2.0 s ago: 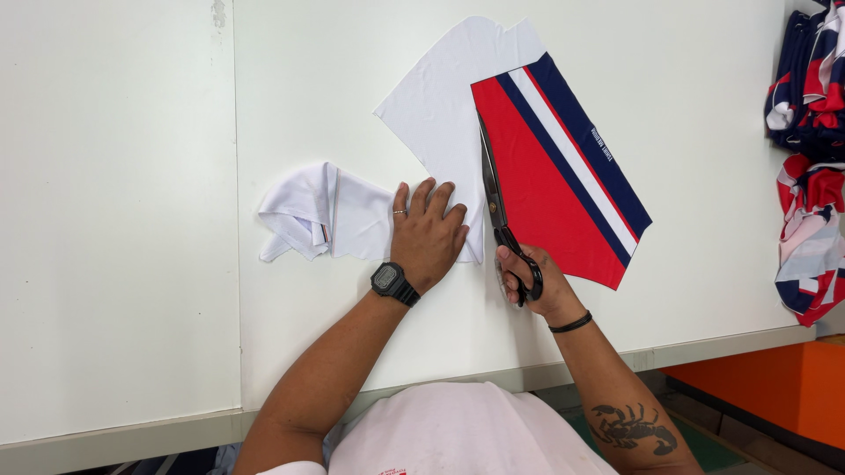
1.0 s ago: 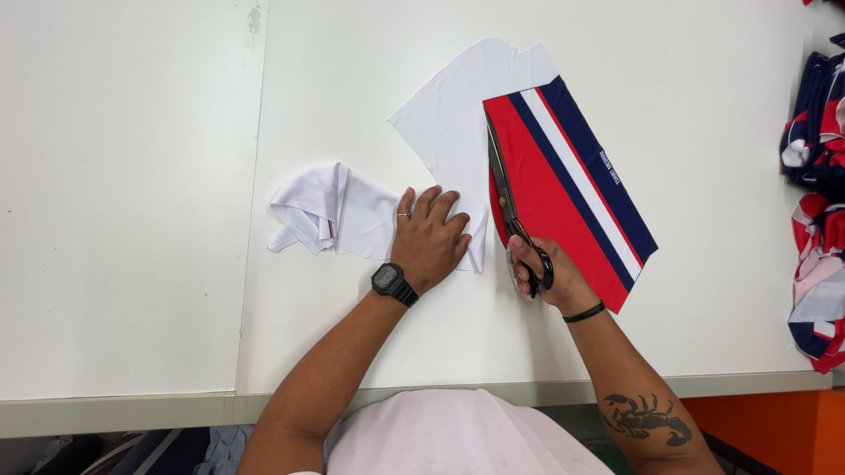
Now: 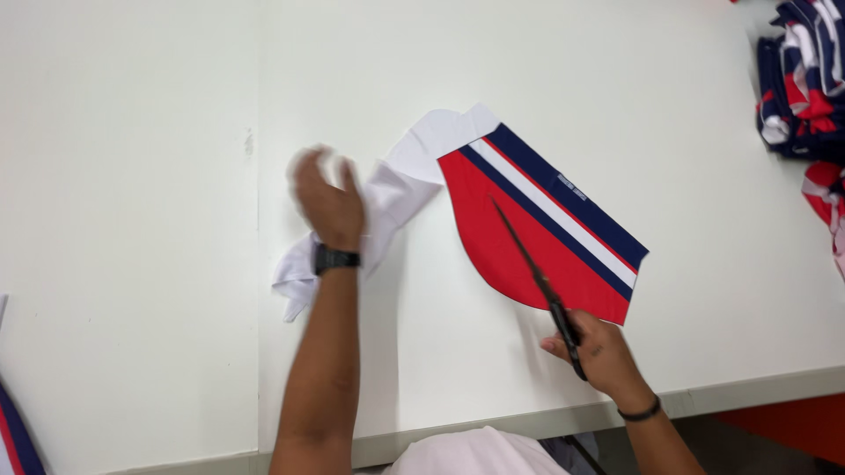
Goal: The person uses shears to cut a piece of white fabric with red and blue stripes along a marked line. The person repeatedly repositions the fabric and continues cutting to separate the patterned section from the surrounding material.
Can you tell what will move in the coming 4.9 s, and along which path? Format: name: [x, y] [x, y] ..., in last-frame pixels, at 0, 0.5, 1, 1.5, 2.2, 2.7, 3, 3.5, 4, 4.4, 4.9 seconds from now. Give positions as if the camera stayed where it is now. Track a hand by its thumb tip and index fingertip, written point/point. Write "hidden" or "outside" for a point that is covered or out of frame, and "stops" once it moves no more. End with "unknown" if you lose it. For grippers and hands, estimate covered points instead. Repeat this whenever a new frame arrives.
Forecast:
black-handled shears: [549, 296] [620, 284] [601, 187] [517, 196] [535, 389] [537, 384] [537, 384] [529, 382] [522, 374] [522, 370] [509, 353]
red, navy and white striped fabric panel: [539, 231] [536, 235] [531, 243] [533, 198] stops
white fabric offcut: [383, 205] [357, 181] [350, 263] [401, 357] [398, 353] stops
left hand: [346, 160]/[324, 148] [373, 169]/[372, 158] [393, 262]/[384, 236] [455, 353]/[453, 327] [463, 342]/[462, 323] [464, 344]/[463, 323] [464, 344]/[462, 324] [463, 344]/[461, 324] stops
right hand: [540, 340]/[561, 337] [606, 323]/[638, 330] [601, 231]/[629, 223] [518, 258]/[551, 241] [549, 430]/[554, 442] [547, 422]/[557, 432] [545, 421]/[557, 433] [537, 417]/[545, 432] [531, 401]/[541, 421] [526, 403]/[539, 418] [519, 380]/[531, 402]

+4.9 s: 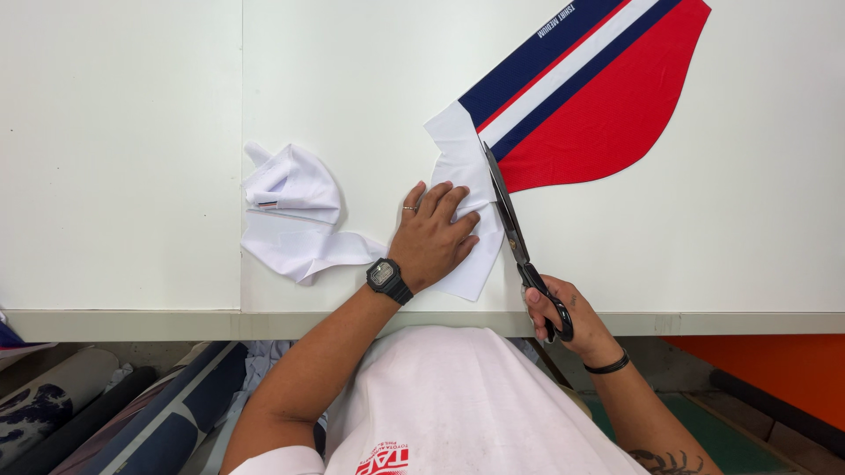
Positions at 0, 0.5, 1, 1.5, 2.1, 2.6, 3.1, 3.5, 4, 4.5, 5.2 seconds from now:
black-handled shears: [522, 257] [522, 256] [521, 247] [518, 242] [517, 237] [516, 233] [517, 230] [534, 236] [540, 228] [546, 214] [543, 200]
white fabric offcut: [393, 235] [394, 233] [394, 235] [394, 236] [393, 235] [394, 236] [395, 235] [383, 245] [375, 249] [385, 232] [385, 231]
left hand: [473, 240]/[472, 222] [474, 238]/[473, 219] [475, 239]/[474, 220] [473, 240]/[473, 220] [474, 240]/[473, 220] [475, 240]/[474, 220] [475, 239]/[474, 219] [453, 224]/[450, 210] [423, 222]/[405, 197] [460, 169]/[445, 142] [462, 164]/[445, 137]
right hand: [528, 285]/[531, 308] [520, 286]/[531, 305] [526, 273]/[530, 296] [525, 266]/[527, 289] [523, 260]/[526, 283] [520, 257]/[528, 281] [525, 253]/[531, 278] [548, 261]/[553, 281] [555, 245]/[562, 267] [565, 235]/[571, 254] [558, 225]/[573, 241]

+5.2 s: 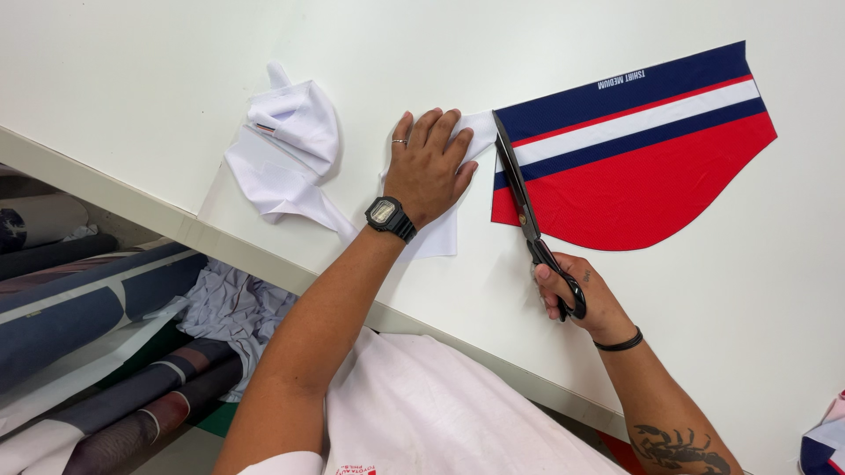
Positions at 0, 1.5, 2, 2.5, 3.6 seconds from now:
black-handled shears: [531, 234] [620, 181] hidden hidden [691, 273]
red, navy and white striped fabric panel: [630, 150] [630, 150] [630, 150] [622, 38] outside
white fabric offcut: [370, 195] [433, 182] hidden hidden hidden
left hand: [471, 166]/[467, 134] [430, 199]/[422, 162] [328, 170]/[325, 158] [527, 79]/outside [632, 419]/[649, 418]
right hand: [535, 261]/[542, 286] [512, 192]/[520, 201] unknown

